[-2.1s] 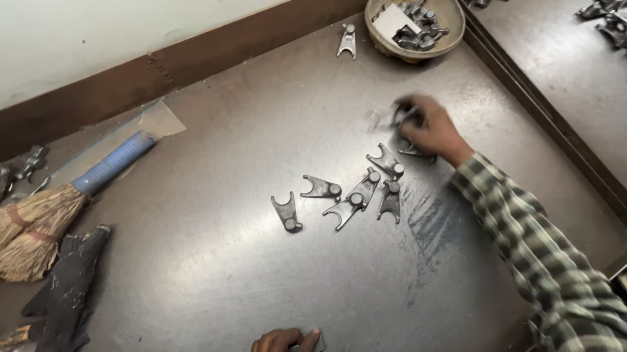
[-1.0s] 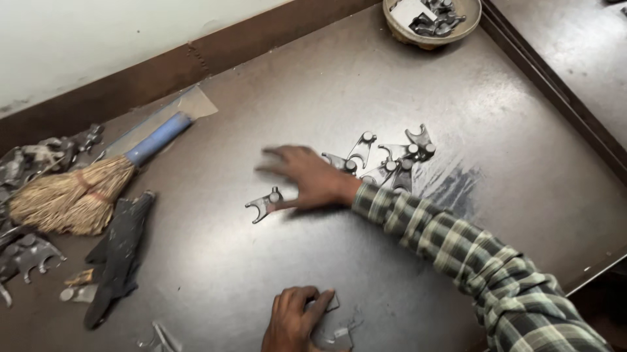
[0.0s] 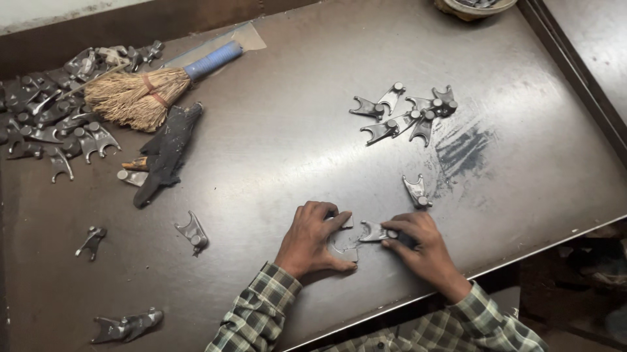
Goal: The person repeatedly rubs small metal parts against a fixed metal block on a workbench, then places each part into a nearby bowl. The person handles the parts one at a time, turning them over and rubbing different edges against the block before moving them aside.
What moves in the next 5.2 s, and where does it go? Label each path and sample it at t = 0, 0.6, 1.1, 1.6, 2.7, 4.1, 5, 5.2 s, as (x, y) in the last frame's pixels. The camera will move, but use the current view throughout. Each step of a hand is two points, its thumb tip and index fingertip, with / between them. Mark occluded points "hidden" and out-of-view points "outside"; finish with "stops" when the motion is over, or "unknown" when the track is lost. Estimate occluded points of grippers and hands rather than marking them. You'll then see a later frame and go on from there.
metal shift fork: (377, 233) (414, 239) hidden hidden hidden hidden hidden hidden
metal shift fork: (417, 191) (417, 191) (377, 236) (361, 242) hidden hidden hidden hidden
metal shift fork: (378, 131) (378, 131) (378, 131) (378, 131) (377, 147) (346, 242) hidden hidden
right hand: (385, 245)/(385, 226) (408, 225)/(410, 214) (389, 245)/(386, 226) (373, 248)/(367, 230) (379, 157)/(382, 142) (366, 252)/(361, 233) (394, 251)/(401, 244) (432, 235)/(433, 232)

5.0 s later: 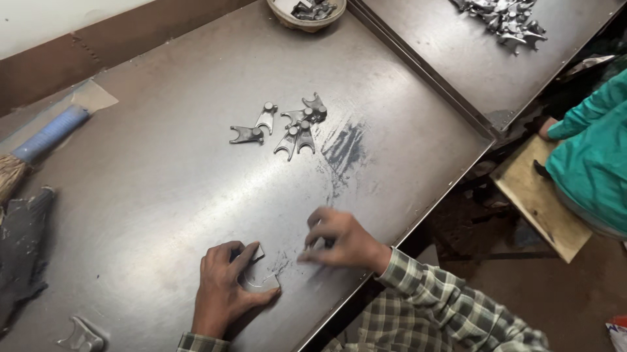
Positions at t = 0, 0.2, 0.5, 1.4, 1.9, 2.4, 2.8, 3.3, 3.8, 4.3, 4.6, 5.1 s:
metal shift fork: (247, 135) (247, 135) (247, 135) (248, 174) (299, 217) (299, 217) (299, 217) (299, 217) (285, 267) (288, 263) (364, 206) (357, 215)
metal shift fork: (287, 142) (287, 142) (287, 142) hidden hidden (314, 252) (284, 263) hidden hidden hidden hidden hidden
metal shift fork: (305, 138) (305, 138) (305, 138) (318, 192) (327, 226) (346, 211) (346, 211) (346, 211) (346, 211) (346, 211) (344, 209) (336, 231)
metal shift fork: (265, 117) (265, 117) (265, 117) (252, 149) (296, 196) stops
right hand: (312, 255)/(317, 246) (345, 225)/(345, 222) (423, 71)/(431, 39) (234, 175)/(239, 162) (341, 216)/(326, 207) (320, 264)/(316, 245) (292, 271)/(283, 254) (306, 230)/(309, 209) (295, 271)/(291, 251) (303, 271)/(297, 250) (350, 222)/(345, 211) (348, 231)/(344, 211)

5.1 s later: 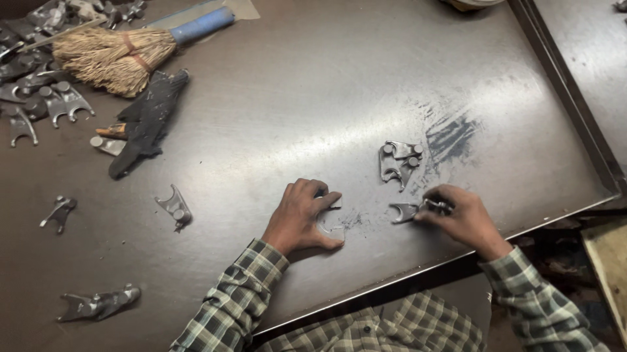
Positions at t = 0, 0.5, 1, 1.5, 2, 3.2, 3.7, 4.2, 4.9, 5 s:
metal shift fork: (407, 211) (357, 218) (400, 220) hidden hidden hidden hidden hidden hidden hidden
metal shift fork: (406, 171) (406, 171) (406, 171) (409, 180) (384, 209) (351, 218) stops
right hand: (420, 216)/(422, 196) (367, 227)/(366, 209) (399, 216)/(391, 200) (410, 188)/(412, 172) (391, 222)/(394, 201) (370, 228)/(360, 210) (368, 222)/(355, 206) (590, 120)/(602, 106) (359, 229)/(365, 210) (360, 229)/(367, 213)

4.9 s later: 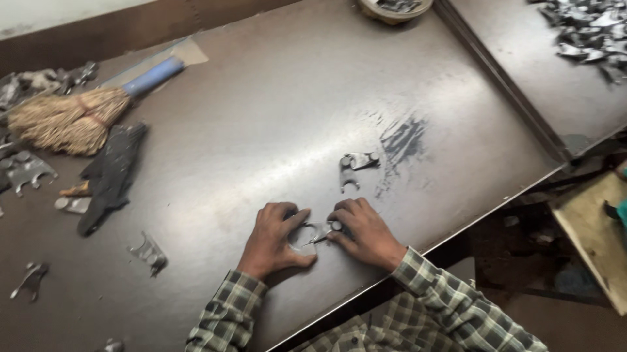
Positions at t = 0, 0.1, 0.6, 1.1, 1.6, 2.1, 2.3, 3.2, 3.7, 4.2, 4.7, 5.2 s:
metal shift fork: (322, 231) (322, 230) (333, 215) (328, 227) (322, 228) hidden hidden hidden hidden hidden hidden hidden
metal shift fork: (363, 160) (363, 160) (363, 160) (363, 160) (363, 160) (363, 160) (363, 160) (363, 160) (353, 194) (320, 230) stops
metal shift fork: (348, 174) (348, 174) (348, 174) (348, 174) (348, 174) (348, 175) (342, 195) (386, 200) (372, 194) (342, 230) (341, 231) (337, 231)
left hand: (311, 258)/(305, 213) (311, 257)/(306, 214) (316, 259)/(309, 213) (315, 258)/(310, 212) (316, 257)/(311, 212) (316, 258)/(310, 207) (316, 257)/(311, 204) (315, 255)/(310, 204) (317, 255)/(311, 201) stops
right hand: (329, 237)/(332, 218) (330, 237)/(334, 220) (342, 223)/(342, 208) (337, 236)/(332, 218) (330, 236)/(326, 219) (361, 177)/(342, 170) (354, 200)/(344, 186) (379, 195)/(378, 180) (361, 199)/(362, 185) (344, 231)/(331, 217) stops

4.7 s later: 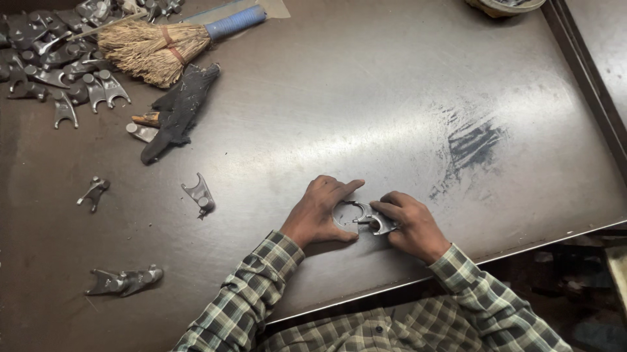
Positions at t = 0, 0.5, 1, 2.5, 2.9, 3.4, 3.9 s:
notched metal gauge block: (345, 218) (346, 219) (346, 213) (347, 213) (346, 212) (336, 221) (279, 240)
metal shift fork: (366, 216) (365, 217) (381, 209) (366, 211) (390, 223) hidden hidden
metal shift fork: (384, 224) (380, 223) (397, 217) (383, 217) (406, 243) hidden hidden
left hand: (355, 239)/(361, 184) (354, 243)/(362, 181) (354, 235)/(360, 180) (357, 235)/(362, 181) (351, 232)/(358, 179) (343, 240)/(354, 185) (240, 121)/(202, 71)
right hand: (393, 227)/(374, 203) (390, 227)/(375, 205) (395, 216)/(390, 197) (388, 218)/(370, 197) (415, 234)/(401, 215) (528, 172)/(577, 130) (457, 226)/(478, 203)

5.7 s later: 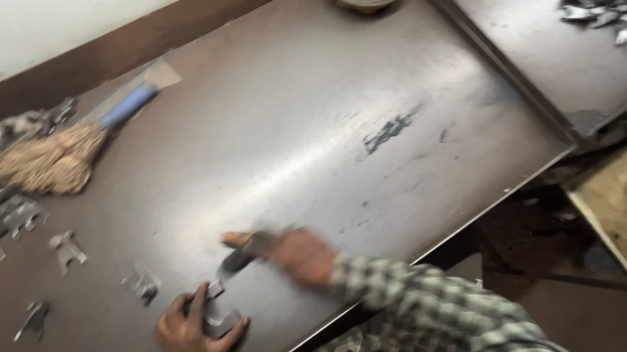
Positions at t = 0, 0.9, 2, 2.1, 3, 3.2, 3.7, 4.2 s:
notched metal gauge block: (221, 311) (224, 313) (205, 321) (205, 321) (251, 309) (271, 290) stops
dark work glove: (250, 250) (304, 258) (435, 157) stops
metal shift fork: (141, 284) (141, 284) (263, 297) (282, 289) (316, 250) (318, 252) (311, 263) (315, 261)
left hand: (245, 319)/(204, 282) (247, 327)/(207, 289) (266, 316)/(253, 302) (282, 318)/(270, 308) (278, 320)/(248, 279) (295, 306)/(270, 259) (300, 305)/(277, 255) (297, 305)/(277, 257)
right hand: (277, 254)/(249, 243) (331, 256)/(315, 246) (290, 320)/(279, 284) (287, 310)/(279, 282) (321, 262)/(317, 242) (326, 263)/(317, 244) (318, 272)/(307, 254) (322, 267)/(311, 249)

